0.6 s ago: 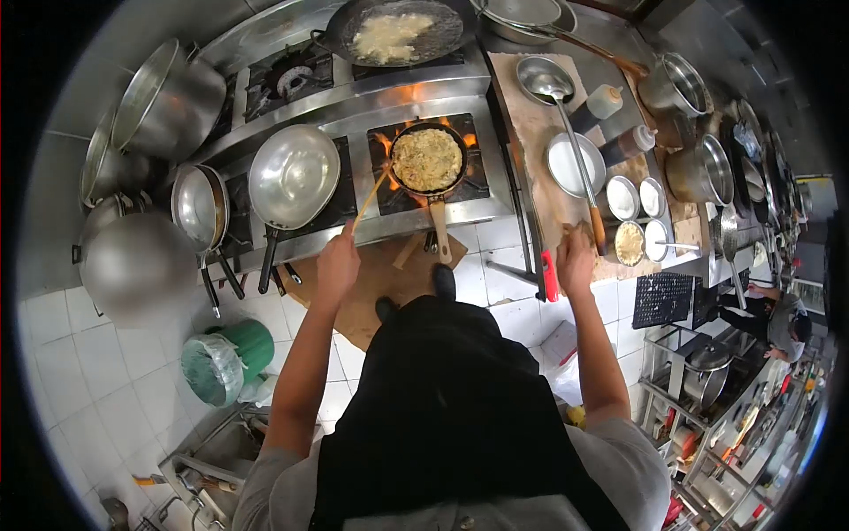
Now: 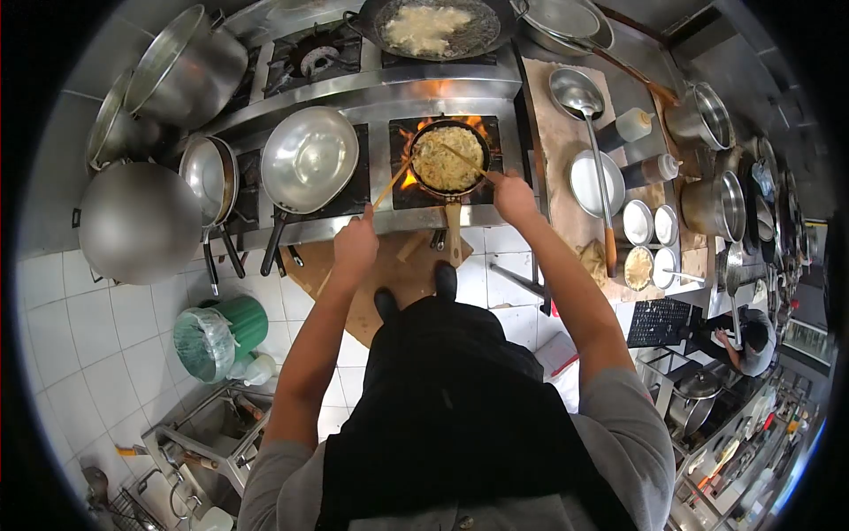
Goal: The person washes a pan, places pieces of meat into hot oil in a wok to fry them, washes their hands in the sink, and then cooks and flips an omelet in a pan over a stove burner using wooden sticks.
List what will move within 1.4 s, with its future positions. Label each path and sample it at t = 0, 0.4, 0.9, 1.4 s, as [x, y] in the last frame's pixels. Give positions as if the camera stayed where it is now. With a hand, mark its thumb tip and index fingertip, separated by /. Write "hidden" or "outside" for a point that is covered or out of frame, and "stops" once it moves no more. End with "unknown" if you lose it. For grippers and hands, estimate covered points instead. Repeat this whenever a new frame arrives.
long wooden stick: [483, 171] [493, 170] [494, 179] [492, 199]
left hand: [366, 230]/[366, 204] [373, 210]/[375, 189] [368, 222]/[371, 200] [364, 233]/[371, 216]
right hand: [501, 187]/[490, 175] [508, 180]/[498, 169] [511, 193]/[499, 182] [518, 212]/[505, 202]

